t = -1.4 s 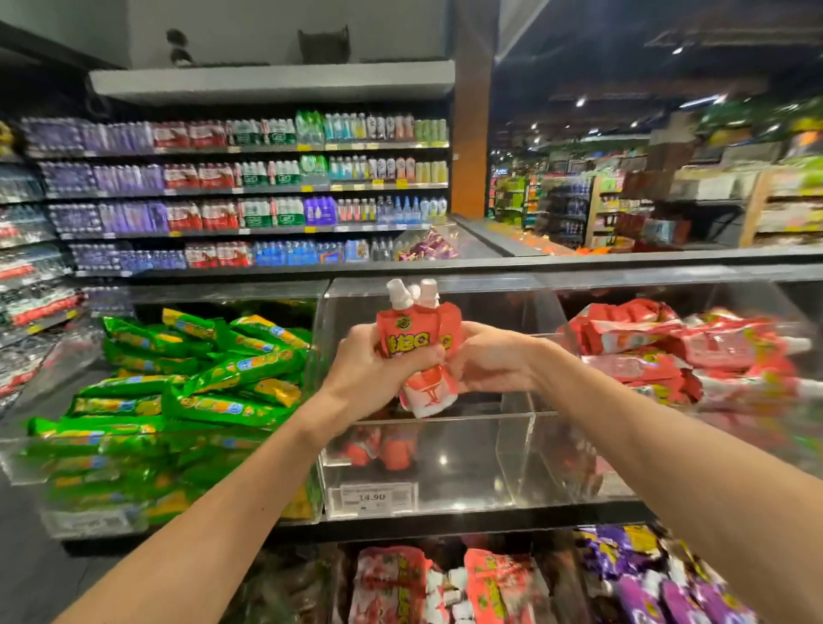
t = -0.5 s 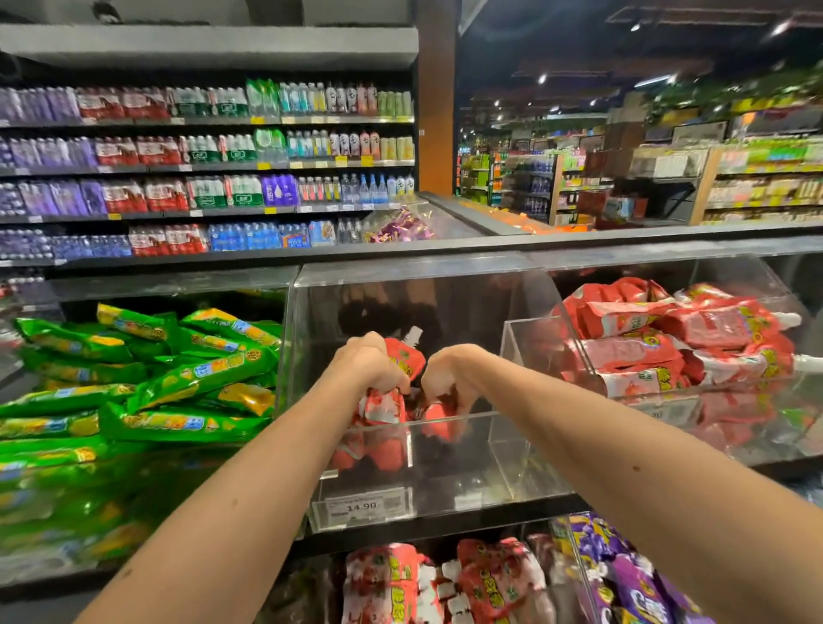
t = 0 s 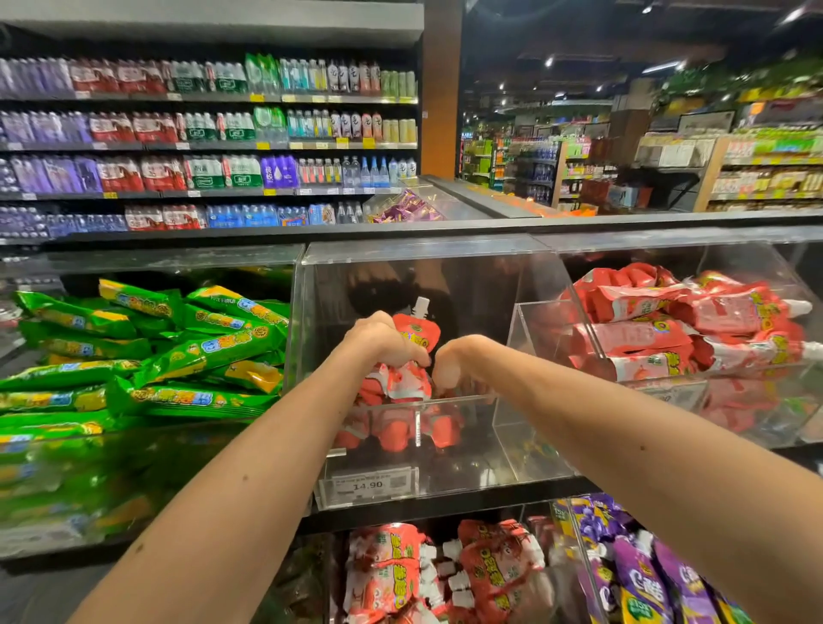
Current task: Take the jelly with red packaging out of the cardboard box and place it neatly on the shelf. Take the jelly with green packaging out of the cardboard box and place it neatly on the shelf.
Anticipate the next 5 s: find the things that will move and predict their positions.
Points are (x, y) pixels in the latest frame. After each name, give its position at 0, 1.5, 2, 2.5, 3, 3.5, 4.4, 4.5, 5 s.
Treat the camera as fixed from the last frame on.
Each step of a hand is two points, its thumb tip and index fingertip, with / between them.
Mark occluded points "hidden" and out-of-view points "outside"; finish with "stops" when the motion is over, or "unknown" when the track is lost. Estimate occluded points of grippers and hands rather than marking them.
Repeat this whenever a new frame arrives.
red jelly pouch: (414, 337) (405, 347) (393, 363) (382, 442) (376, 445) (376, 445) hidden hidden hidden
red jelly pouch: (405, 383) (474, 414) (471, 415) (471, 415) (471, 415) (471, 415) hidden hidden hidden
left hand: (433, 358)/(386, 335) (433, 316)/(389, 330) (402, 383)/(384, 339) (362, 451)/(371, 421) (353, 426)/(370, 405) (401, 368)/(405, 361) outside outside outside
right hand: (438, 387)/(441, 394) (455, 398)/(458, 391) (394, 344)/(396, 323) (414, 416)/(403, 413) (407, 419)/(400, 414) (433, 371)/(428, 365) outside outside outside

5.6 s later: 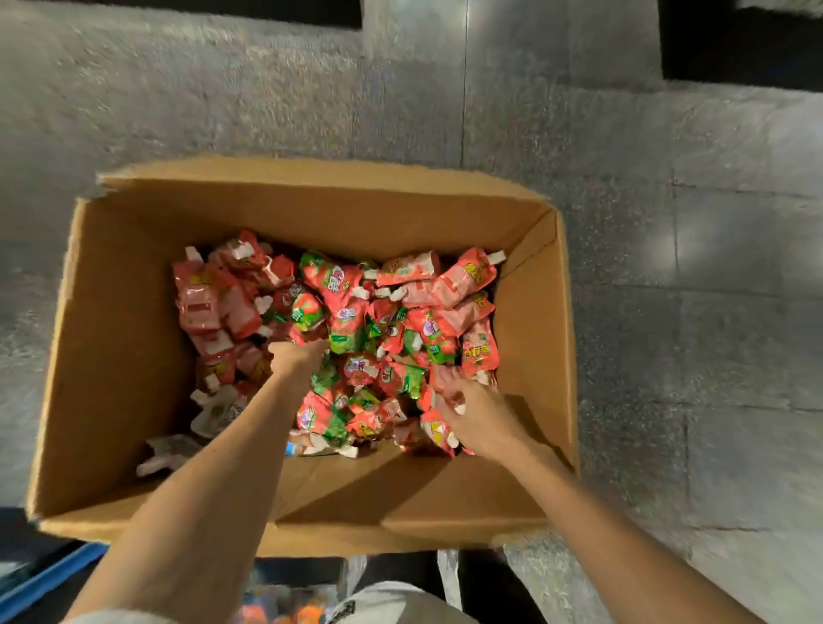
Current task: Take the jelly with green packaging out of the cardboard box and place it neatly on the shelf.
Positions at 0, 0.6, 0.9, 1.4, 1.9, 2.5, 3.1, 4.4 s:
red and green jelly pouches: (307, 315) (309, 307) (319, 305) (328, 293) (356, 315) hidden hidden hidden
red jelly pouch: (463, 314) (463, 314) (453, 315) (452, 317) (450, 347) outside hidden hidden
red jelly pouch: (464, 277) (464, 277) (464, 277) (470, 283) (465, 324) outside hidden hidden
left hand: (333, 338)/(290, 355) (356, 321)/(329, 323) (345, 305)/(313, 310) (336, 286)/(324, 293) (361, 315)/(353, 316) outside unknown
right hand: (435, 402)/(437, 399) (431, 359)/(442, 338) (437, 283)/(451, 302) (446, 289)/(485, 294) (435, 329)/(441, 329) outside unknown

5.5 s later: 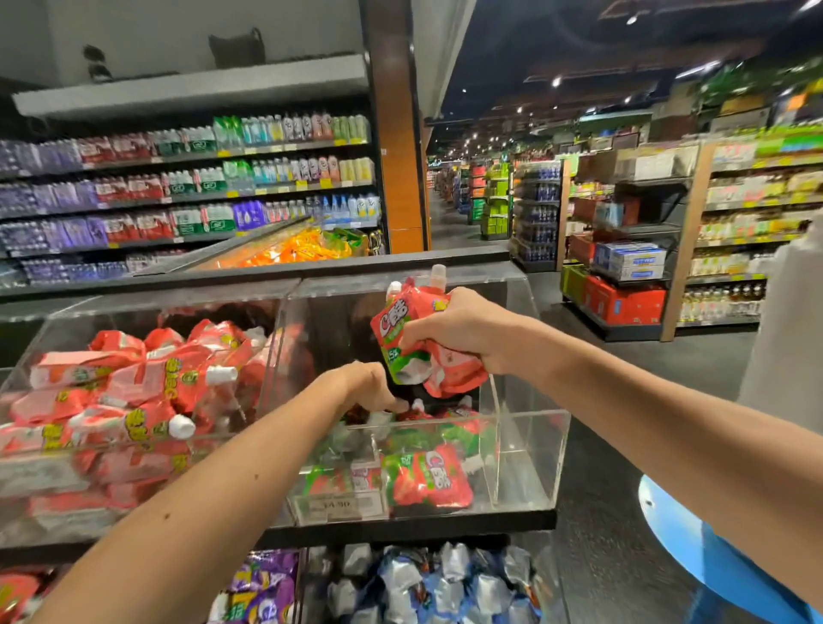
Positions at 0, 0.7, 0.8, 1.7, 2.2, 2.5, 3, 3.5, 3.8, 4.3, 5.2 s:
red and green jelly pouches: (366, 418) (342, 432) (342, 432) (342, 432) (342, 432) hidden hidden hidden hidden hidden hidden
red and green jelly pouch: (405, 335) (405, 342) (402, 343) (410, 410) hidden hidden hidden hidden hidden hidden hidden
red jelly pouch: (440, 367) (429, 380) (424, 382) (430, 363) (300, 367) outside outside outside outside outside outside
red jelly pouch: (460, 360) (450, 377) (445, 377) (461, 355) (336, 368) (20, 499) outside outside outside outside outside
left hand: (411, 409)/(382, 397) (388, 316)/(397, 353) (391, 327)/(398, 350) (429, 398)/(398, 379) (295, 330)/(325, 331) (29, 461)/(33, 427) outside outside outside outside outside
right hand: (400, 347)/(414, 337) (392, 351)/(421, 342) (376, 344)/(416, 338) (402, 342)/(440, 321) (296, 339)/(307, 345) (26, 450)/(25, 436) outside outside outside outside outside

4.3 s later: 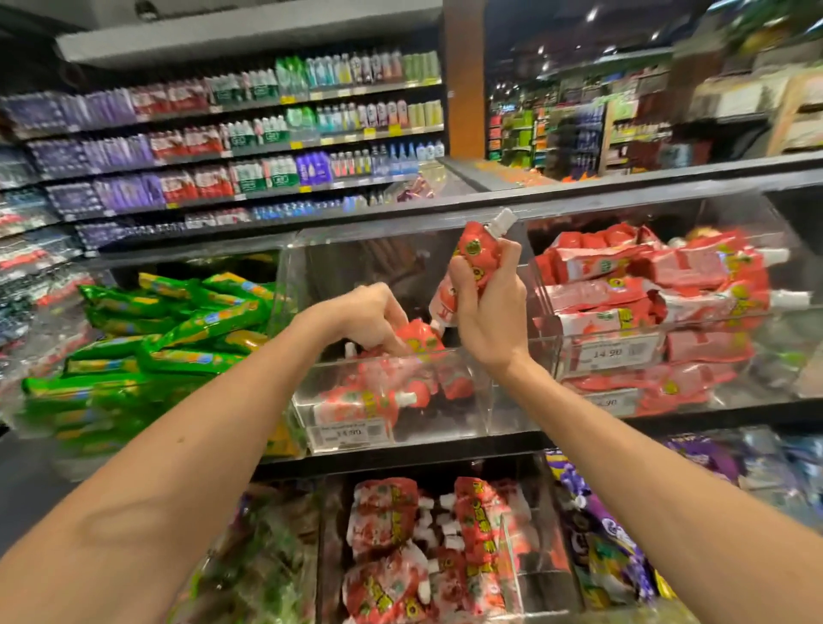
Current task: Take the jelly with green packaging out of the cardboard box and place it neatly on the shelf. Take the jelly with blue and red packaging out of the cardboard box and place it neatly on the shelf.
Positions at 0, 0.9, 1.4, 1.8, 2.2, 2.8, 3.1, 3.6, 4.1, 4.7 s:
red jelly pouch: (414, 345) (430, 406) (430, 406) (430, 406) (430, 406) (430, 406) hidden hidden hidden hidden
red jelly pouch: (468, 268) (426, 295) (371, 341) (369, 369) (354, 375) hidden hidden hidden hidden hidden
left hand: (408, 351)/(402, 343) (419, 323)/(408, 267) (368, 350)/(361, 330) (346, 380)/(348, 343) (342, 306)/(347, 301) (796, 562)/(790, 546) outside unknown
right hand: (458, 255)/(478, 252) (408, 268)/(416, 283) (369, 335)/(374, 339) (360, 360)/(356, 367) (352, 314)/(344, 318) (814, 567)/(764, 528) outside unknown

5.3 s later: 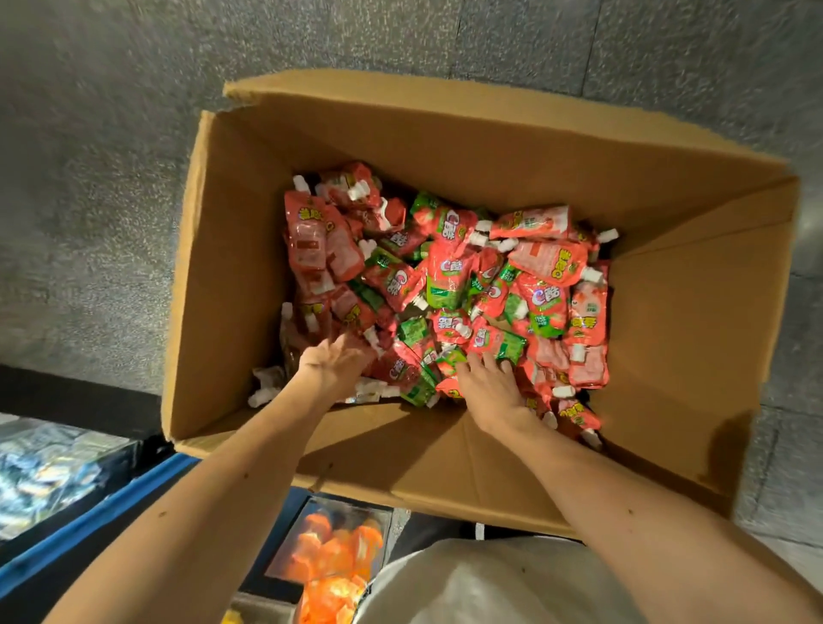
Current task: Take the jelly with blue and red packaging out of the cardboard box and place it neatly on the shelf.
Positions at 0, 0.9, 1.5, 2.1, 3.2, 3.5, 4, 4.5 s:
blue and white jelly pouch: (324, 350) (330, 342) (328, 309) hidden hidden outside outside outside
blue and white jelly pouch: hidden hidden (356, 380) hidden outside outside outside outside
red jelly pouch: hidden hidden (492, 342) outside outside outside outside outside
left hand: (346, 373)/(363, 356) (317, 331)/(315, 329) (327, 320)/(320, 334) unknown
right hand: (486, 395)/(466, 361) (462, 391)/(449, 379) (472, 312)/(466, 306) outside unknown

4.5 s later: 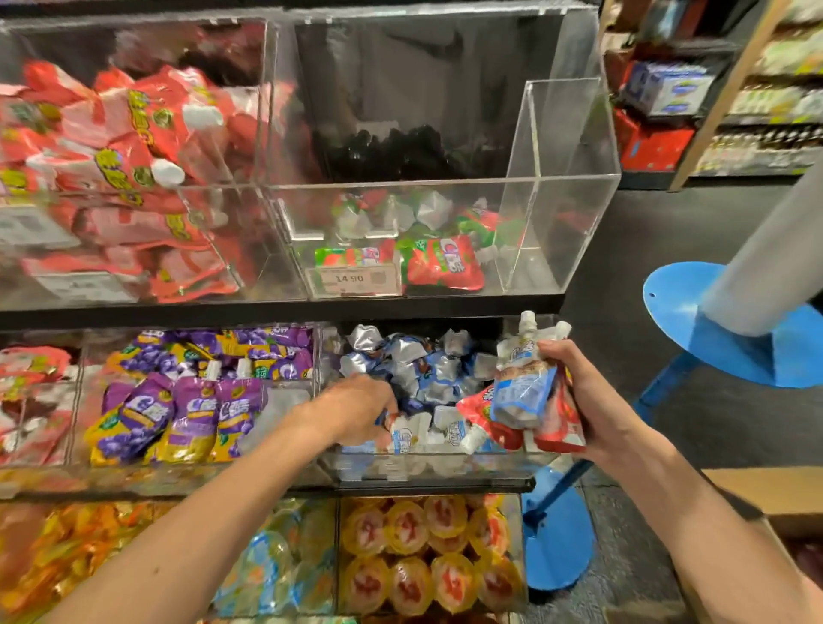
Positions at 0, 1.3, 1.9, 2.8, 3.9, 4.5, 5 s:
blue and white jelly pouch: (523, 382) (483, 393) (468, 362) hidden hidden hidden hidden
red and green jelly pouch: (486, 414) (453, 431) (528, 398) (468, 403) (333, 103) (367, 135) (350, 196)
red jelly pouch: (559, 414) (522, 418) (579, 388) (516, 390) (514, 128) (463, 117) (435, 146)
left hand: (392, 437)/(392, 412) (443, 393)/(472, 347) (450, 371)/(422, 389) (452, 354)/(465, 352) (299, 24)/(369, 86) (388, 146)/(373, 119) (383, 186)/(353, 168)
right hand: (531, 349)/(502, 367) (489, 357)/(458, 373) (548, 324)/(527, 361) (481, 333)/(467, 360) (473, 46)/(470, 95) (445, 116)/(448, 111) (422, 139)/(424, 142)

